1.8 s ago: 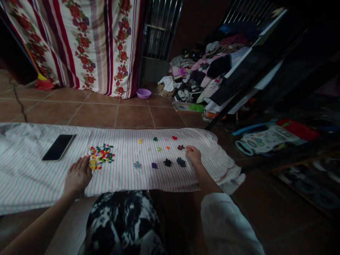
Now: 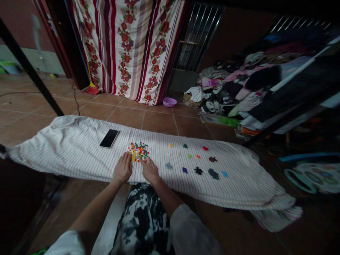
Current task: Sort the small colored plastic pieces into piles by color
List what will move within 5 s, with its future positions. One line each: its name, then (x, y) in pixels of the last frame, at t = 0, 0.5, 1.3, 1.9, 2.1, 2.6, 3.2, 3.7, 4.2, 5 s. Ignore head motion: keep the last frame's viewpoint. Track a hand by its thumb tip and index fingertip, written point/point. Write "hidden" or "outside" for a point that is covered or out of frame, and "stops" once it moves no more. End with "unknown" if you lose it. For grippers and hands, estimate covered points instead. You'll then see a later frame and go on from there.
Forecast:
left hand: (131, 163)/(132, 155) (134, 171)/(131, 161) (134, 172)/(131, 161) (134, 172)/(133, 162) (134, 173)/(135, 163) (134, 172)/(135, 163) (135, 179)/(137, 169) (137, 172)/(138, 163) (138, 166)/(140, 157) (134, 164)/(135, 160)
right hand: (145, 167)/(138, 157) (145, 169)/(139, 159) (145, 170)/(139, 160) (145, 171)/(139, 160) (144, 169)/(139, 160) (139, 167)/(137, 164) (143, 166)/(141, 165) (149, 167)/(147, 166) (165, 163)/(162, 164) (183, 157)/(179, 154)

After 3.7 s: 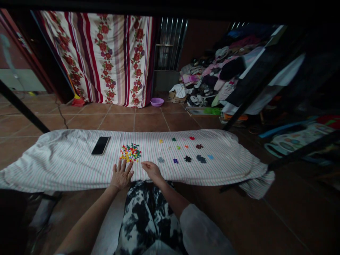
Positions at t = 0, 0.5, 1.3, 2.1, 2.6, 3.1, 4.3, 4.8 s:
small lime green plastic piece: hidden hidden hidden hidden hidden (128, 153) (178, 147) hidden
left hand: (131, 172)/(132, 163) (132, 166)/(133, 158) (127, 164)/(128, 161) (122, 162)/(118, 156) stops
right hand: (142, 164)/(140, 164) (155, 157)/(154, 159) (173, 150)/(169, 148) (144, 156)/(140, 156) (125, 154)/(125, 155) (128, 154)/(126, 153) (175, 147)/(175, 147) (172, 150)/(168, 150)

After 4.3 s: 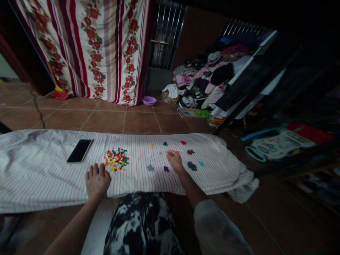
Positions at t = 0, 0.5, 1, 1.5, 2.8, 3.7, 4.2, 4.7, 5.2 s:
right hand: (166, 153)/(165, 153) (162, 156)/(159, 155) (160, 155)/(157, 153) (121, 168)/(117, 165) (127, 163)/(125, 162) (155, 155)/(152, 154) (149, 157)/(145, 156) (146, 157)/(144, 156) (146, 156)/(144, 155)

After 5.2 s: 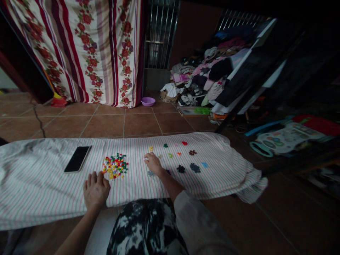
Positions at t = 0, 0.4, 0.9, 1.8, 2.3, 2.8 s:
right hand: (146, 160)/(144, 159) (144, 160)/(144, 157) (151, 151)/(151, 147) (147, 148)/(145, 146) (161, 146)/(159, 143) (164, 147)/(163, 145)

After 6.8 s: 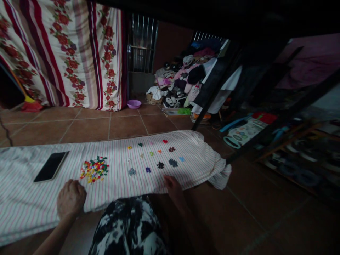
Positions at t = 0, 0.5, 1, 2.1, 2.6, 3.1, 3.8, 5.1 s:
left hand: (79, 186)/(78, 181) (83, 197)/(82, 190) (101, 197)/(105, 194) (93, 172)/(92, 167) (93, 167)/(96, 160) (89, 168)/(93, 164) (97, 165)/(101, 161) (96, 166)/(99, 164)
right hand: (165, 180)/(163, 178) (163, 195)/(160, 191) (156, 206)/(152, 204) (111, 169)/(106, 167) (110, 167)/(105, 166) (109, 167)/(103, 167) (110, 165)/(105, 164) (134, 146)/(131, 144)

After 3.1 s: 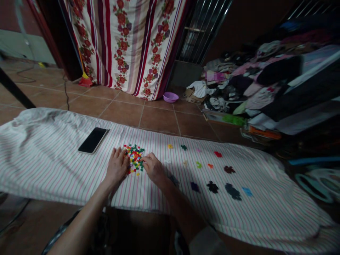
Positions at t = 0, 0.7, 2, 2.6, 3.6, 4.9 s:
small red plastic piece: hidden hidden (182, 146) (225, 160) (220, 157) hidden
left hand: (125, 157)/(129, 152) (134, 156)/(138, 152) (134, 157)/(135, 155) (134, 156)/(135, 153) (132, 154)/(133, 152) (122, 157)/(128, 152)
right hand: (145, 163)/(139, 161) (146, 161)/(142, 158) (180, 148)/(177, 145) (221, 159)/(225, 157) (220, 156)/(221, 154) (141, 158)/(135, 155)

